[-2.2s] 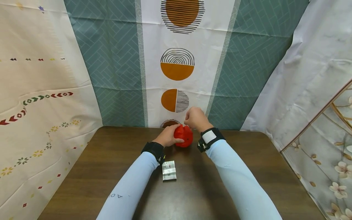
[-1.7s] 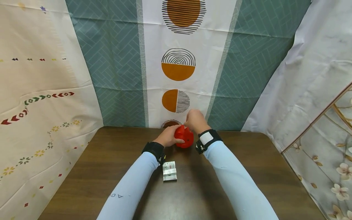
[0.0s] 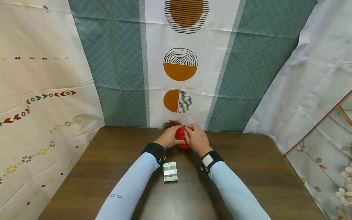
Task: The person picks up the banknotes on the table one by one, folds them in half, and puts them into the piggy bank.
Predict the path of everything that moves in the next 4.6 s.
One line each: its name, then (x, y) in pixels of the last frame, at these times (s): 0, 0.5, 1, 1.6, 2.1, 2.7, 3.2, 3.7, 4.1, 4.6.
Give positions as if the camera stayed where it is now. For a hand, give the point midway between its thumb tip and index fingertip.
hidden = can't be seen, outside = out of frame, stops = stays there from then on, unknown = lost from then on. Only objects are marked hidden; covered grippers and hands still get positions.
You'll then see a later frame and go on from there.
pale green banknote: (171, 172) (171, 172) (171, 172) (171, 173) (178, 166) (182, 152) (184, 147) (187, 151) (190, 154) (190, 153)
left hand: (182, 134) (176, 135) (174, 162) (173, 167) (172, 162) (170, 151) (167, 146) (167, 151) stops
right hand: (183, 130) (193, 130) (179, 162) (174, 174) (179, 163) (187, 153) (195, 147) (203, 151) (205, 154) (206, 153)

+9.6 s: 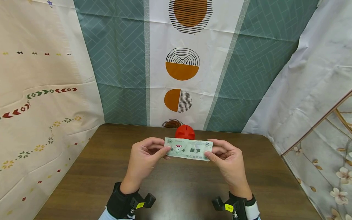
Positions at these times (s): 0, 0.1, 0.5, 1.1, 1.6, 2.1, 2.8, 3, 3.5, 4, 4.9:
pale green banknote: (189, 149) (189, 149) (189, 151) (186, 162) (186, 162) (190, 150) (188, 150) (187, 151) (186, 152) (185, 151) (185, 164)
left hand: (167, 148) (167, 148) (168, 149) (174, 152) (174, 150) (178, 154) stops
right hand: (206, 148) (206, 149) (203, 152) (196, 159) (193, 160) (198, 153) (194, 152) (193, 153) (192, 154) stops

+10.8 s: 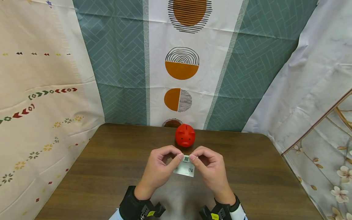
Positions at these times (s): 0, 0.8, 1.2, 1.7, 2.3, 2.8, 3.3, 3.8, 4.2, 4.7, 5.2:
pale green banknote: (185, 166) (185, 157) (186, 150) (188, 151) (187, 157) (187, 165) stops
left hand: (181, 157) (178, 151) (184, 154) (183, 154) (180, 153) (183, 157) (183, 158) (182, 156) (180, 155) (178, 154) (181, 156)
right hand: (189, 158) (193, 152) (187, 150) (187, 151) (190, 151) (186, 158) (187, 158) (189, 156) (191, 155) (194, 154) (191, 155)

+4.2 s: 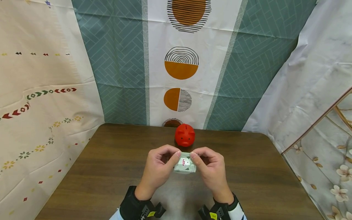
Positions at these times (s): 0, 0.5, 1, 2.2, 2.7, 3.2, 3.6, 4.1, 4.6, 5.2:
pale green banknote: (185, 163) (186, 161) (186, 164) (186, 167) (186, 166) (186, 164) (185, 161) (186, 152) stops
left hand: (179, 154) (178, 153) (180, 155) (183, 158) (182, 158) (180, 155) (179, 153) (176, 148) (180, 154) (180, 156)
right hand: (191, 155) (193, 153) (190, 155) (186, 159) (187, 158) (191, 155) (192, 153) (196, 148) (192, 153) (189, 157)

